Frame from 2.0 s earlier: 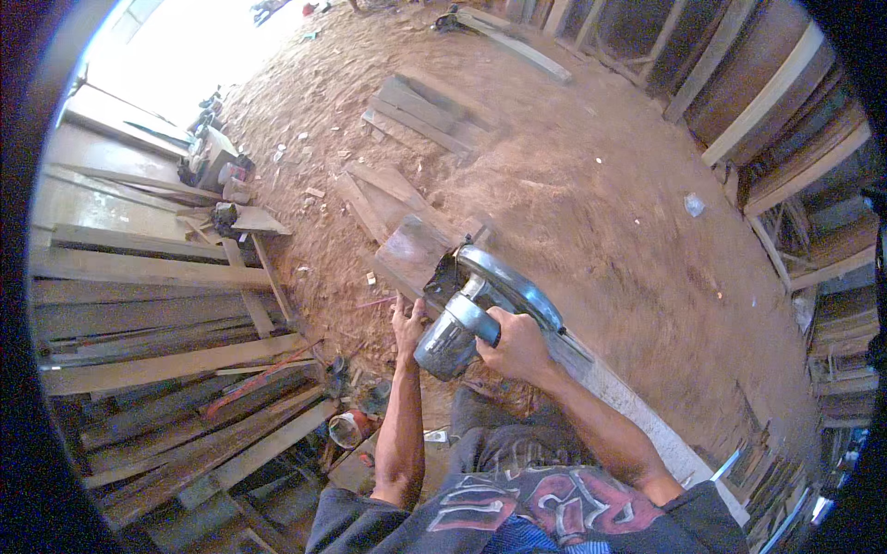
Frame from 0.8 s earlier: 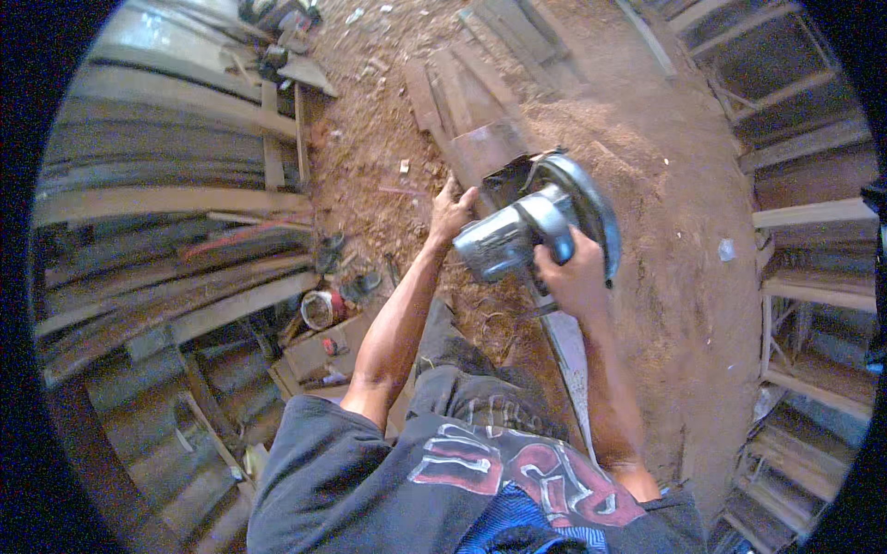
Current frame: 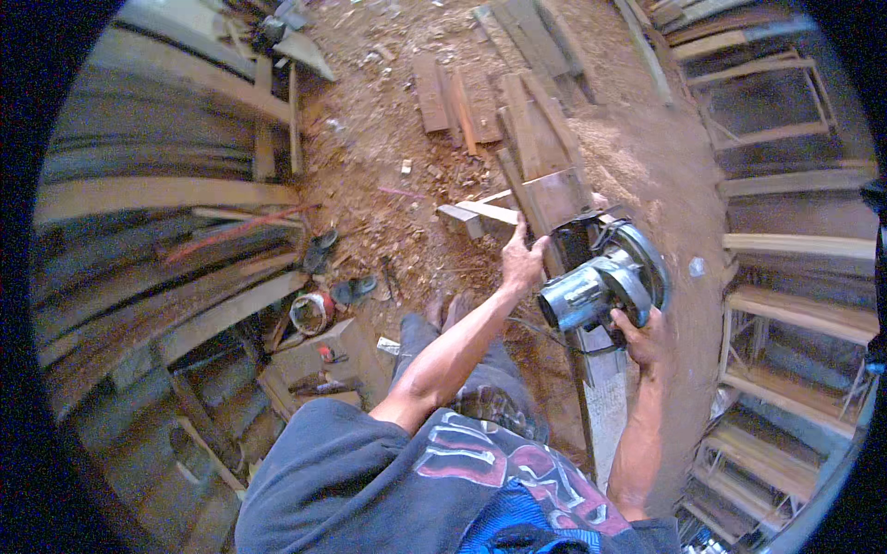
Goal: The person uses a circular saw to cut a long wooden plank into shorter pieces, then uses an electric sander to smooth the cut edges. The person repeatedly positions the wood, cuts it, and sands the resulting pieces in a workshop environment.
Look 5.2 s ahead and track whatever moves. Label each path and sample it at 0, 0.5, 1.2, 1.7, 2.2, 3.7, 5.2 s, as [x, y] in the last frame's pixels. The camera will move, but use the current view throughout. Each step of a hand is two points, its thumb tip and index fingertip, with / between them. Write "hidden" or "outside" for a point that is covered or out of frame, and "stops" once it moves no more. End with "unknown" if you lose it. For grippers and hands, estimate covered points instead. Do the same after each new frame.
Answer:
blue and silver circular saw: [606, 277] [593, 277] [583, 278] [579, 281] [574, 279] [560, 275] [565, 272]
left hand: [548, 239]/[518, 209] [533, 235]/[524, 241] [515, 237]/[515, 245] [513, 236]/[513, 240] [505, 236]/[506, 242] [495, 233]/[494, 236] [493, 230]/[491, 231]
right hand: [614, 313]/[618, 307] [604, 312]/[609, 299] [600, 315]/[609, 309] [595, 317]/[604, 308] [589, 317]/[597, 308] [581, 317]/[587, 304] [577, 310]/[585, 300]

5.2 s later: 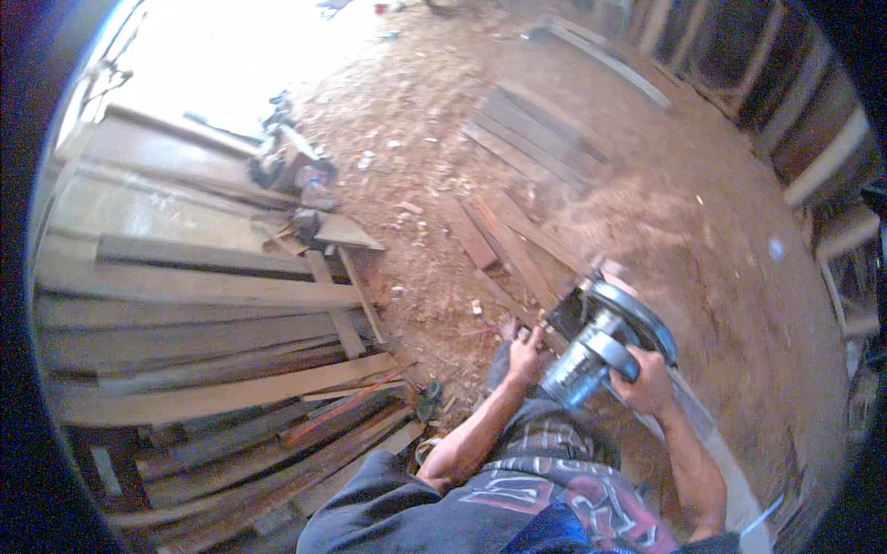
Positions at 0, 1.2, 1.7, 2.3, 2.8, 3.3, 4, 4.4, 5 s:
blue and silver circular saw: [606, 337] [578, 324] [578, 325] [578, 322] [559, 309] [610, 342] [749, 462] [742, 494] [756, 491]
left hand: [538, 326]/[541, 326] [508, 315]/[525, 320] [510, 317]/[528, 322] [509, 317]/[529, 321] [495, 302]/[511, 308] [508, 317]/[517, 306] [566, 390]/[566, 384] [585, 431]/[585, 425] [636, 432]/[626, 426]
right hand: [612, 371]/[618, 358] [597, 370]/[601, 356] [596, 372]/[599, 357] [594, 367]/[596, 354] [575, 353]/[575, 338] [634, 399]/[644, 370] [747, 483]/[755, 476] [743, 510]/[755, 502] [764, 502]/[776, 491]

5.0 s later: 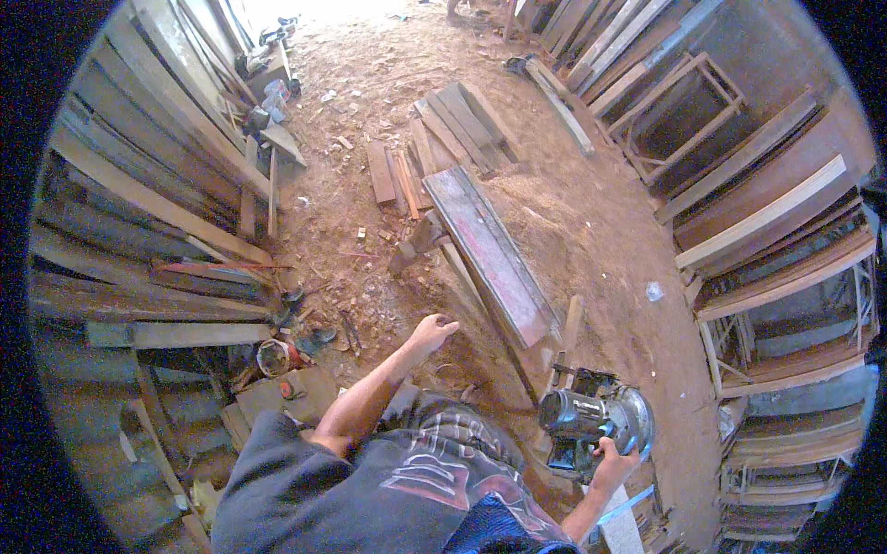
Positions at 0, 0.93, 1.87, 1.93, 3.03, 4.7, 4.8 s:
blue and silver circular saw: [596, 422] [647, 419] [649, 426] [649, 426] [648, 396] [580, 359] [578, 360]
short wide wooden board: [489, 253] [482, 273] [500, 270] [502, 270] [490, 257] [483, 263] [483, 263]
left hand: [458, 324]/[450, 323] [488, 321]/[469, 312] [483, 285]/[491, 250] [488, 281]/[498, 245] [490, 243]/[511, 236] [523, 342]/[500, 320] [521, 341]/[497, 321]
right hand: [609, 437]/[624, 431] [653, 435]/[660, 427] [657, 439]/[662, 434] [658, 438]/[664, 433] [653, 420]/[660, 410] [596, 381]/[600, 374] [594, 381]/[599, 375]

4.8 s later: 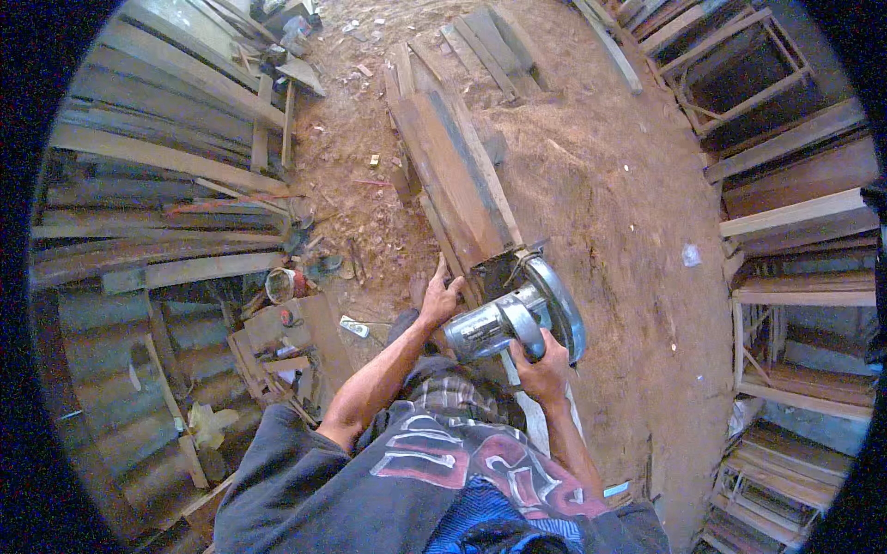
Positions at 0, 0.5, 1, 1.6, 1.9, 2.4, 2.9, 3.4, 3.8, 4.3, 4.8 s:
blue and silver circular saw: [516, 312] [509, 306] [505, 296] [499, 283] [496, 281] [491, 270] [476, 241] [460, 203] [451, 193] [424, 332] [367, 452]
left hand: [461, 278]/[441, 252] [458, 273]/[441, 249] [451, 261]/[435, 232] [446, 245]/[427, 219] [447, 246]/[446, 257] [437, 230]/[443, 241] [433, 209]/[436, 216] [418, 176]/[420, 181] [408, 159]/[411, 162] [360, 359]/[344, 328] [389, 468]/[353, 451]
right hand: [513, 342]/[525, 336] [508, 337]/[522, 334] [503, 327]/[518, 323] [495, 319]/[510, 306] [494, 315]/[508, 309] [488, 310]/[500, 301] [467, 272]/[472, 261] [441, 221]/[448, 210] [429, 216]/[441, 196] [407, 403]/[407, 370] [392, 504]/[378, 492]

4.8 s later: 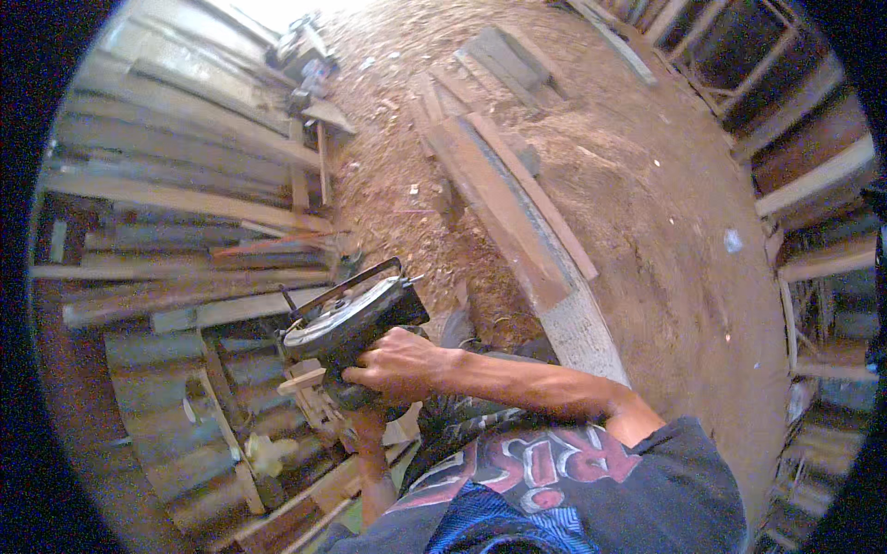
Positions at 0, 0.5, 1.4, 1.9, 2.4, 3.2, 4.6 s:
blue and silver circular saw: [353, 332] [315, 287] [396, 226] [418, 226] [417, 217] stops
short wide wooden board: [502, 211] [502, 211] [502, 211] [502, 211] [502, 211] [502, 211] [499, 187]
narrow wooden strip: [538, 194] [538, 194] [579, 95] [596, 72] [575, 92] [544, 173] hidden
left hand: [390, 388]/[352, 366] [339, 323]/[309, 312] [400, 239]/[385, 235] [424, 232]/[416, 224] [419, 227]/[418, 220] [379, 194]/[377, 205] [526, 181]/[458, 186]
right hand: [372, 396]/[356, 374] [541, 189]/[559, 177] [603, 218]/[620, 222] [610, 219]/[629, 221] [599, 220]/[617, 214] [553, 194]/[572, 192] [536, 138]/[545, 132]

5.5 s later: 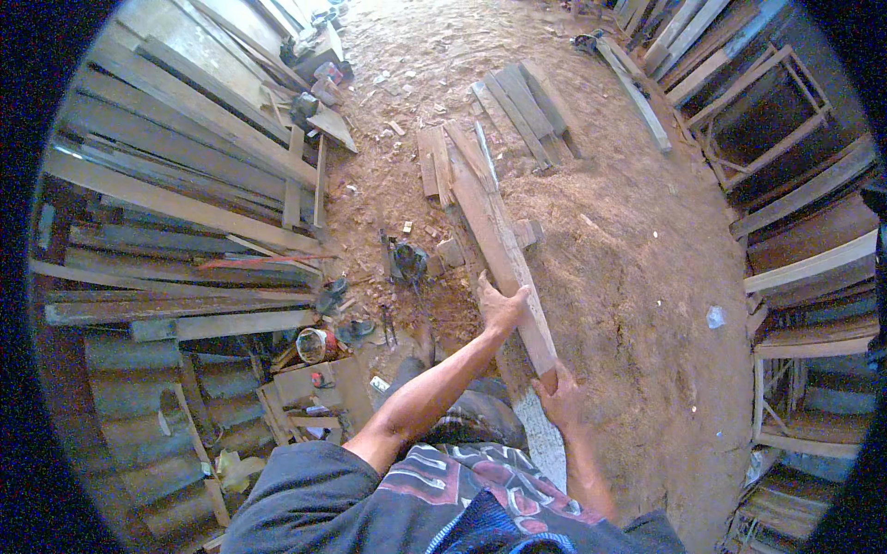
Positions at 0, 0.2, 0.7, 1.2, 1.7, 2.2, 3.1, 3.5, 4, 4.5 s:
short wide wooden board: [502, 270] [492, 290] [502, 273] [509, 283] [496, 240] [520, 235] [549, 216] [475, 211] stops
left hand: [525, 287]/[480, 271] [497, 294]/[473, 283] [527, 294]/[478, 276] [446, 314]/[442, 307] [386, 458]/[384, 462] [382, 395]/[374, 394] [355, 422]/[357, 425] [343, 425]/[344, 425] [325, 337]/[326, 334] [375, 387]/[374, 379]
right hand: [534, 385]/[555, 361] [518, 400]/[539, 370] [526, 402]/[553, 377] [535, 398]/[561, 376] [516, 344]/[542, 324] [551, 329]/[576, 306] [624, 311]/[652, 292] [518, 416]/[537, 405] [489, 529]/[499, 530] [517, 493]/[524, 491]

